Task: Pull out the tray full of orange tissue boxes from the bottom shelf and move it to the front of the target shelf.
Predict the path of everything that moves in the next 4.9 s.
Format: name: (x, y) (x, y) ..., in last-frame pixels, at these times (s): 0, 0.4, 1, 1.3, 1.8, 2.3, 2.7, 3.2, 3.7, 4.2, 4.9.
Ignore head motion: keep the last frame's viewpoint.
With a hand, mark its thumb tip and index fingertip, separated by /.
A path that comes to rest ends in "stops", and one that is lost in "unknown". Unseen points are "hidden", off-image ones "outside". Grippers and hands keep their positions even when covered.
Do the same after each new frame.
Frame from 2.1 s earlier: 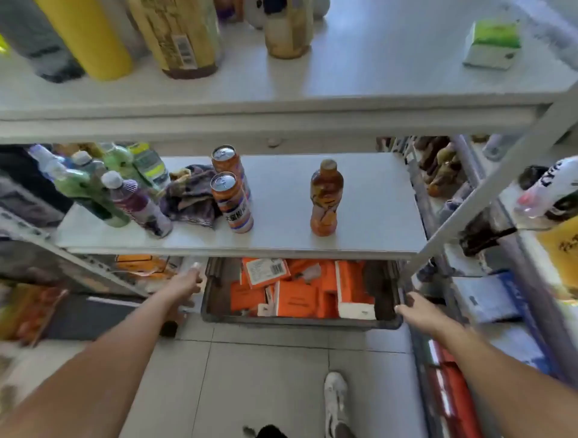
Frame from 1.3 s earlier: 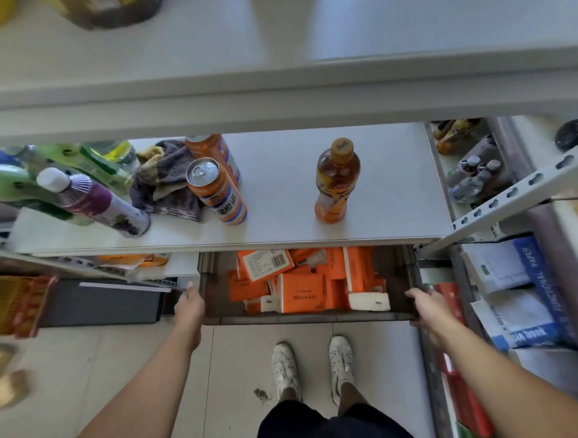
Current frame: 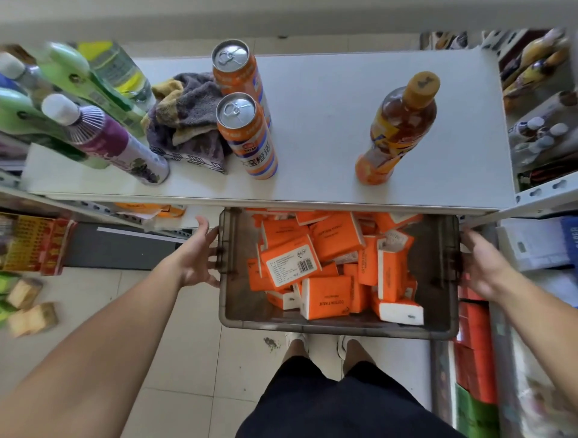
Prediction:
dark translucent plastic tray: (338, 266) (320, 306) (256, 435) outside outside outside outside outside outside outside outside
left hand: (202, 210)/(232, 228) (179, 268)/(207, 278) outside outside outside outside outside outside outside outside outside
right hand: (459, 226)/(438, 240) (444, 271)/(422, 288) (322, 298)/(318, 336) (177, 375)/(196, 380) outside outside outside outside outside outside outside

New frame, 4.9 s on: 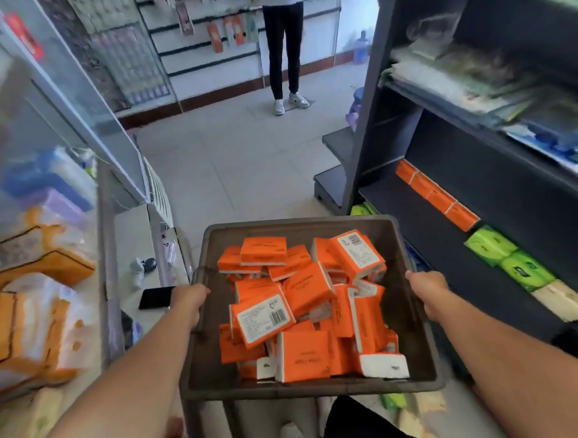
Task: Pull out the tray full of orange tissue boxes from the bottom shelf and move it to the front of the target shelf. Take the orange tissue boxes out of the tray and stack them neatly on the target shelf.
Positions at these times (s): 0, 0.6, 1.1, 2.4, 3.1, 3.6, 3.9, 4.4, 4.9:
dark translucent plastic tray: (307, 305) (313, 234) (362, 209) (333, 243) (345, 264) stops
left hand: (209, 293)/(204, 289) (247, 195)/(243, 192) (306, 157)/(305, 155) (319, 201)/(319, 198) (330, 220)/(327, 225) (331, 231)/(331, 229) (341, 233)/(343, 232) (350, 232)/(354, 230) (350, 231)/(350, 230)
right hand: (408, 273)/(412, 281) (412, 223)/(417, 233) (456, 225)/(454, 242) (373, 279)/(370, 283) (388, 296)/(381, 304) (379, 290)/(381, 294) (377, 288)/(377, 293) (386, 279)/(391, 287) (372, 280)/(382, 280)

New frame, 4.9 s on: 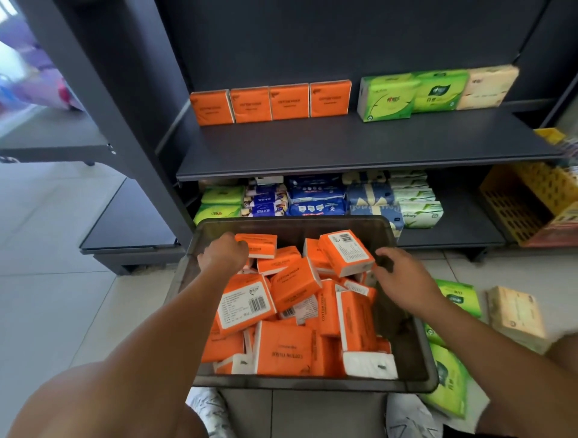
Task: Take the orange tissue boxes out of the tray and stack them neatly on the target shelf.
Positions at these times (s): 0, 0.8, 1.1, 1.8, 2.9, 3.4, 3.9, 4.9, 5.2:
orange tissue pack: (258, 246) (267, 246) (266, 239) (240, 181) (209, 115) (208, 108) (207, 102) stops
orange tissue pack: (347, 252) (342, 249) (341, 248) (343, 239) (287, 172) hidden hidden (208, 120) (209, 121)
left hand: (239, 241)/(235, 243) (259, 242)/(253, 247) (258, 230)/(251, 223) (227, 185)/(216, 168) (201, 124)/(192, 109) unknown
right hand: (372, 264)/(375, 248) (335, 268)/(342, 233) (330, 277)/(344, 232) (351, 251)/(353, 230) (290, 170)/(303, 151) unknown

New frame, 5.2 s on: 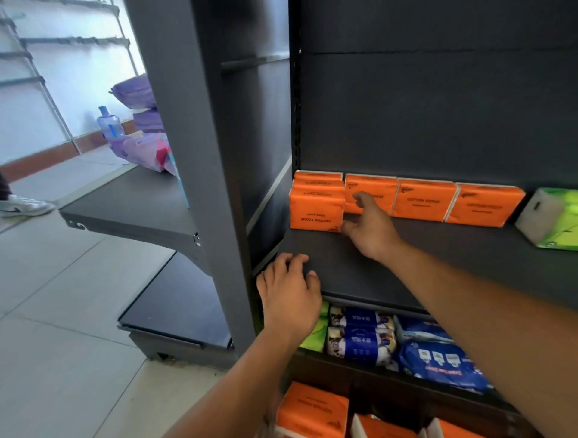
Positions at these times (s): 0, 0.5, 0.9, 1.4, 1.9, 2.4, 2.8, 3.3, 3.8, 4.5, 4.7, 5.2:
orange tissue pack: outside outside outside outside outside outside outside (368, 390) (329, 267) (314, 219) (315, 219) (314, 204)
orange tissue pack: outside outside outside outside outside outside outside outside (441, 335) (392, 267) (389, 271) (316, 238)
left hand: (310, 267)/(304, 250) (343, 317)/(333, 293) (347, 405)/(340, 391) outside outside outside outside (364, 393)/(337, 360) (308, 258)/(297, 234) (292, 206)/(300, 194) (293, 204)/(301, 193) (276, 215)/(274, 199)
right hand: (341, 220)/(354, 192) (402, 313)/(395, 279) (479, 419)/(457, 382) outside outside outside outside outside/(551, 422) (475, 338)/(482, 288) (410, 267)/(425, 235) (404, 272)/(419, 241) (329, 244)/(342, 215)

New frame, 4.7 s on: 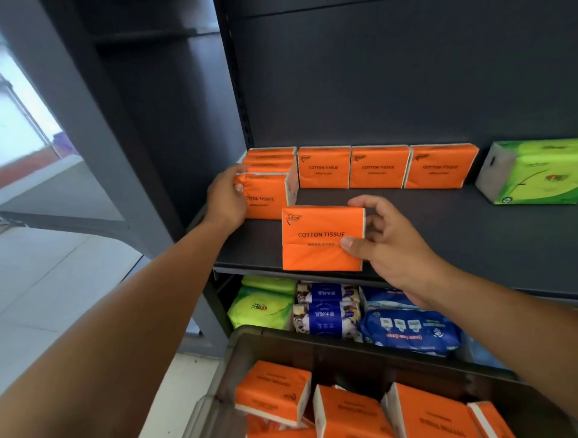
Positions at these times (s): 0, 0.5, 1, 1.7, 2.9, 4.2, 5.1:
orange tissue pack: (264, 195) (258, 181) stops
orange tissue pack: (323, 238) (256, 214) (249, 212) (244, 226) stops
orange tissue pack: outside outside outside outside outside (256, 419) (359, 306)
orange tissue pack: (352, 414) (352, 414) (352, 414) (352, 414) (352, 414) outside (474, 382)
left hand: (237, 182)/(246, 169) (212, 193)/(211, 178) (229, 221)/(228, 203) (274, 289)/(253, 268) outside/(276, 431) (244, 415)/(235, 363) (330, 275)/(292, 234)
right hand: (339, 238)/(349, 204) (270, 219)/(281, 187) (272, 214)/(278, 182) (356, 305)/(339, 255) outside/(443, 419) outside/(354, 406) (500, 362)/(498, 301)

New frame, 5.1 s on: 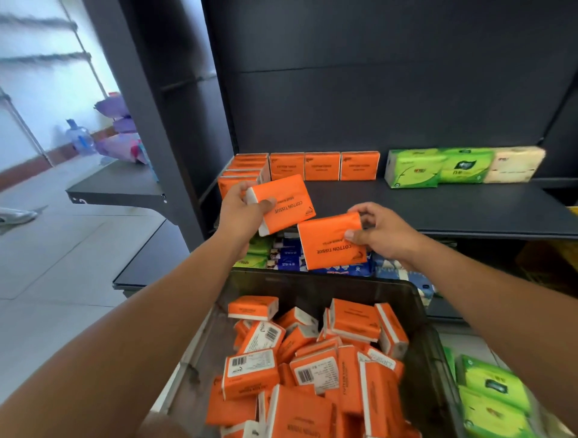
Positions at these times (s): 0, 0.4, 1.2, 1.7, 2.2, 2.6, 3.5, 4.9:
orange tissue pack: (282, 204) (288, 186) (292, 167) (283, 163) stops
orange tissue pack: (332, 241) (332, 222) (320, 187) (305, 179) (279, 175) stops
left hand: (273, 197)/(258, 183) (279, 172)/(268, 165) (278, 157)/(278, 150) (267, 157)/(266, 150) (248, 161)/(253, 151) (248, 170)/(252, 160) (267, 234)/(263, 226) (272, 295)/(248, 305)
right hand: (343, 233)/(346, 212) (343, 214)/(346, 196) (330, 183)/(331, 170) (315, 177)/(320, 163) (290, 172)/(296, 156) (299, 172)/(305, 155) (335, 236)/(333, 215) (363, 305)/(368, 301)

